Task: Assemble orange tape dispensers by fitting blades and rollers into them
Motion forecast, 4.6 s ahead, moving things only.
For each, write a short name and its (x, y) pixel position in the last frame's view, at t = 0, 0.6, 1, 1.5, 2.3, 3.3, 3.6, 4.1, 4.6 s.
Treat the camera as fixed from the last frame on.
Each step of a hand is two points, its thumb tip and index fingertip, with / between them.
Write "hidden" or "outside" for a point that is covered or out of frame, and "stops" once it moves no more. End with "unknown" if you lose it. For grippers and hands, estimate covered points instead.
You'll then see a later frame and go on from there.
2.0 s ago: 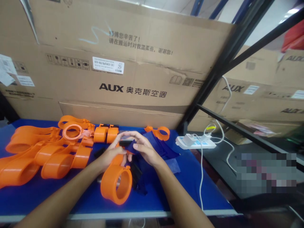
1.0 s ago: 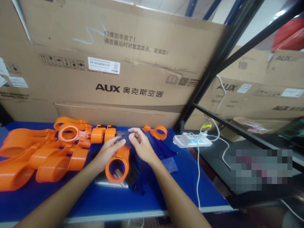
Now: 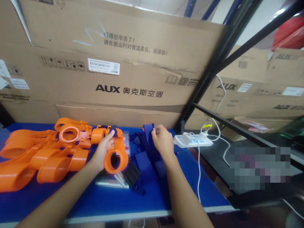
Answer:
orange tape dispenser: (117, 153) (119, 153) (124, 149) (126, 150) (126, 150) (117, 134) (118, 133) (116, 135) (115, 136)
large blue plastic piece: (149, 136) (131, 142) (131, 133) (129, 136) (128, 136) (128, 140) (127, 140) (125, 141) (124, 142)
left hand: (114, 130)/(124, 136) (114, 130)/(123, 133) (116, 132)/(116, 131) (118, 135)/(115, 132) (117, 134)/(114, 131) (117, 137)/(115, 126) (123, 139)/(116, 127) (121, 137)/(113, 131) (120, 137)/(111, 131)
right hand: (154, 129)/(154, 129) (129, 134)/(124, 130) (130, 137)/(129, 127) (127, 140)/(126, 130) (128, 140)/(126, 131) (123, 148)/(124, 131) (127, 144)/(124, 130) (126, 146)/(123, 131) (125, 146)/(123, 132)

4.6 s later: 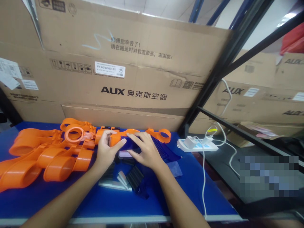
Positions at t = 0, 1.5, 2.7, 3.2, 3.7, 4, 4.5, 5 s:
orange tape dispenser: (120, 138) (122, 140) (113, 148) (84, 160) (79, 162) (76, 164) stops
orange tape dispenser: (84, 157) (84, 157) (71, 152) (69, 137) (87, 143) (123, 145) (122, 152) (113, 147)
large blue plastic piece: (128, 144) (117, 133) hidden hidden hidden hidden hidden hidden
left hand: (124, 139)/(116, 132) (114, 129)/(119, 132) (78, 146)/(77, 142) (75, 139)/(74, 133) (94, 148)/(96, 142) (126, 155)/(128, 139) (125, 140)/(125, 139) (113, 134)/(113, 138)
right hand: (129, 149)/(127, 134) (132, 142)/(133, 149) (122, 145)/(124, 152) (84, 164)/(87, 172) (107, 146)/(108, 139) (132, 128)/(131, 126) (136, 133)/(136, 128) (120, 176)/(125, 174)

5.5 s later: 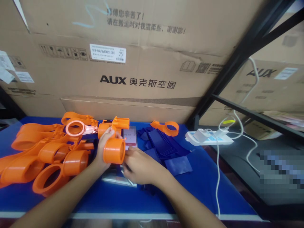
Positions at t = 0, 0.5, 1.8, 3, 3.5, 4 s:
orange tape dispenser: (115, 144) (114, 151) (119, 158) (122, 158) (117, 156) (113, 154)
silver metal blade: hidden (139, 131) (131, 129) (129, 129) (125, 127) (121, 126)
left hand: (114, 130)/(116, 136) (116, 129)/(117, 136) (123, 133)/(122, 138) (123, 134)/(123, 136) unknown
right hand: (126, 166)/(125, 167) (138, 132)/(137, 132) (137, 132)/(133, 130) (136, 133)/(133, 135) (135, 138)/(131, 138) (132, 159)/(133, 154)

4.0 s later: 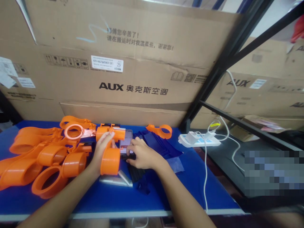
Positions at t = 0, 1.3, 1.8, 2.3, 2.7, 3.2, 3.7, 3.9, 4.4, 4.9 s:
orange tape dispenser: (111, 155) (119, 163) (121, 163) (116, 163) (116, 162) (116, 162) (117, 162) (120, 159) (123, 162) (123, 163)
black roller: (132, 156) (128, 137) (127, 136) (122, 136) (121, 136) (121, 136) (121, 136) (120, 133) (123, 135) (123, 136)
small blue plastic piece: hidden hidden hidden hidden (140, 139) (141, 137) (141, 136) (139, 135) (136, 132) (133, 134)
left hand: (114, 133)/(111, 140) (124, 140)/(121, 135) (124, 140)/(123, 136) (118, 135)/(118, 148) (117, 134)/(117, 145) (118, 135)/(117, 147) (118, 135)/(117, 146) (116, 134)/(121, 141) (121, 136)/(124, 138) (122, 137)/(124, 139)
right hand: (129, 161)/(129, 156) (132, 140)/(128, 135) (131, 141)/(127, 134) (139, 136)/(137, 129) (139, 141)/(141, 137) (142, 140)/(141, 135) (139, 135)/(137, 136) (136, 134)/(135, 135) (135, 134)/(135, 126) (130, 136)/(131, 131)

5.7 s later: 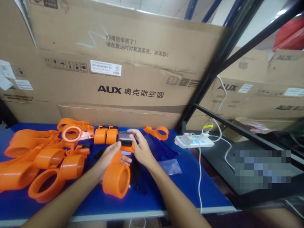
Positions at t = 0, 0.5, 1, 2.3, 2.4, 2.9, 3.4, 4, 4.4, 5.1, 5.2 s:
orange tape dispenser: (117, 172) (113, 166) (119, 162) (117, 168) (117, 168) (117, 168) (112, 182) (119, 173) (119, 173) (115, 162) (115, 163)
black roller: (126, 142) (119, 137) (119, 137) (118, 140) (117, 140) (117, 140) (121, 146) hidden hidden hidden hidden
small blue plastic piece: (127, 136) (130, 134) (133, 134) (125, 142) (125, 143) (123, 144) (127, 151) (123, 144) (123, 142) (111, 136) (112, 136)
left hand: (121, 141)/(124, 145) (114, 136)/(119, 145) (120, 138)/(118, 138) (120, 144)/(118, 142) (120, 144)/(117, 142) (120, 144)/(118, 142) (123, 149)/(127, 140) (126, 146)/(129, 143) (126, 145)/(128, 143) (115, 136)/(121, 139) (115, 136)/(121, 138)
right hand: (131, 135)/(128, 132) (130, 136)/(130, 131) (134, 135)/(135, 132) (126, 145)/(127, 141) (125, 146)/(126, 141) (124, 148)/(124, 140) (129, 145)/(123, 133) (125, 141)/(129, 138) (128, 139)/(128, 139) (152, 137)/(154, 138) (152, 137)/(153, 138)

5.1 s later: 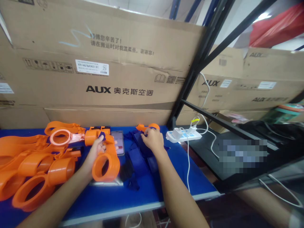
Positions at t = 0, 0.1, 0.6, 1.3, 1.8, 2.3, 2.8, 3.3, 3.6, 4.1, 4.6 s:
orange tape dispenser: (107, 161) (107, 162) (116, 163) (119, 152) (125, 147) (123, 147) (105, 139) (105, 140) (104, 140) (119, 143) (114, 136)
small blue plastic piece: (102, 136) (103, 136) (107, 138) (104, 137) (107, 139) (107, 140) hidden hidden hidden hidden hidden
large blue plastic piece: (141, 141) (141, 141) (131, 135) (123, 133) (122, 136) (122, 135) (119, 142) (116, 143) (116, 143) (122, 129) (116, 126)
left hand: (106, 136)/(112, 138) (105, 136)/(112, 137) (110, 138)/(119, 140) (107, 137)/(106, 134) (110, 139)/(106, 135) (109, 140)/(105, 132) (110, 141)/(105, 131) (110, 140)/(103, 135) (109, 140)/(102, 133) (122, 161)/(114, 134) (119, 147)/(110, 128)
right hand: (143, 134)/(145, 135) (143, 134)/(145, 135) (134, 128)/(135, 127) (123, 137)/(121, 130) (123, 141)/(120, 133) (123, 141)/(121, 131) (118, 150)/(117, 132) (118, 148)/(114, 133) (117, 149)/(115, 132) (127, 133)/(120, 138) (115, 142)/(119, 128)

